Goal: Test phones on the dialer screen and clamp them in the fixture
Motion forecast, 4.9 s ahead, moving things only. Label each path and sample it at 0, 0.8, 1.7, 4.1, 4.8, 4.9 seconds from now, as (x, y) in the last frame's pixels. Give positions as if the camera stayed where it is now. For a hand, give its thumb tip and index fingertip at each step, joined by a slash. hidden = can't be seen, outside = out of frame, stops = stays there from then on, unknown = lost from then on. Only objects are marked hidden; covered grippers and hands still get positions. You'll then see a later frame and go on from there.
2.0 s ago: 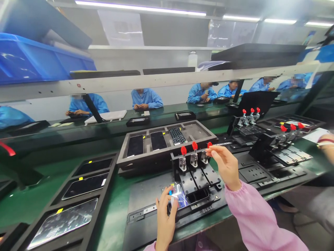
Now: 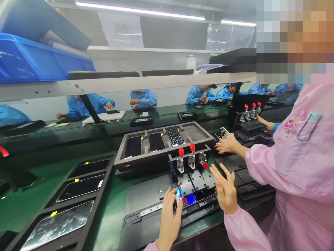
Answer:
smartphone with yellow tag: (187, 197) (187, 197) (185, 198) (184, 201) (182, 201) (172, 203)
black sliding fixture carriage: (196, 199) (196, 199) (196, 199) (196, 199) (190, 203) (180, 206)
left hand: (181, 200)/(183, 199) (179, 200)/(180, 202) (175, 200)/(177, 198) (174, 200)/(178, 199) (163, 211)/(168, 196) (152, 215)/(157, 198)
right hand: (217, 181)/(211, 169) (221, 188)/(219, 180) (221, 188)/(218, 182) (212, 155)/(215, 149) unknown

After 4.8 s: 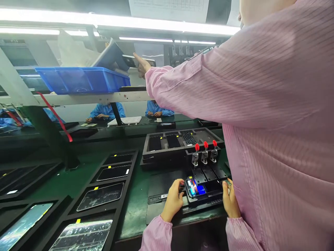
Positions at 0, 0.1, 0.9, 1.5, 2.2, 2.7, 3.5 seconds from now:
smartphone with yellow tag: (196, 188) (188, 188) (159, 195) (159, 196) (161, 195) (162, 195) (155, 198)
black sliding fixture carriage: (201, 193) (193, 194) (161, 205) stops
left hand: (180, 194)/(185, 183) (172, 196)/(175, 182) (131, 206)/(130, 200) stops

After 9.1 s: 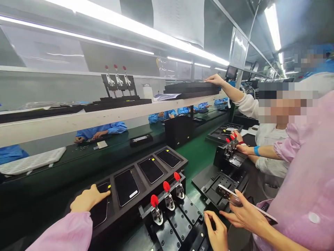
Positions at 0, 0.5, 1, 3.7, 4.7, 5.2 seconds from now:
left hand: (110, 187)/(97, 188) (110, 191)/(94, 190) (109, 189)/(95, 193) (107, 191)/(93, 198) (106, 193)/(94, 195) (106, 193)/(95, 195)
right hand: (233, 216)/(226, 221) (243, 220)/(224, 216) unknown

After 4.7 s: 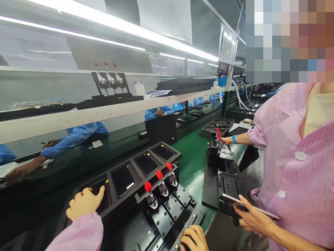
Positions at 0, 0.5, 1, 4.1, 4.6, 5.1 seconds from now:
black foam tray of phones: (134, 174) (134, 174) (134, 174) (122, 184) (122, 185) (125, 183)
left hand: (103, 188)/(91, 190) (103, 188)/(92, 190) (100, 201)/(85, 203) (40, 237)/(42, 230) (38, 242)/(43, 229) (42, 234)/(40, 224)
right hand: (247, 226)/(238, 229) (241, 225)/(232, 223) (193, 200)/(193, 198) unknown

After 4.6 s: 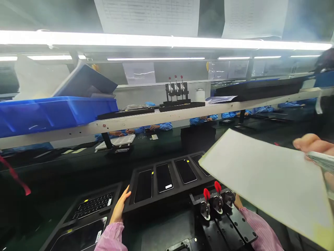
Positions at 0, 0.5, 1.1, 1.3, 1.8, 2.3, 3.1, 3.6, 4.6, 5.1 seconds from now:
backless smartphone with yellow tag: (144, 185) (144, 185) (149, 181) (144, 173) (150, 212) outside outside outside outside outside
left hand: (131, 191)/(131, 183) (133, 187)/(131, 180) (150, 173)/(146, 172) (146, 167)/(142, 167) (143, 194)/(159, 186) outside/(176, 226) outside/(174, 239) outside/(173, 242) outside outside

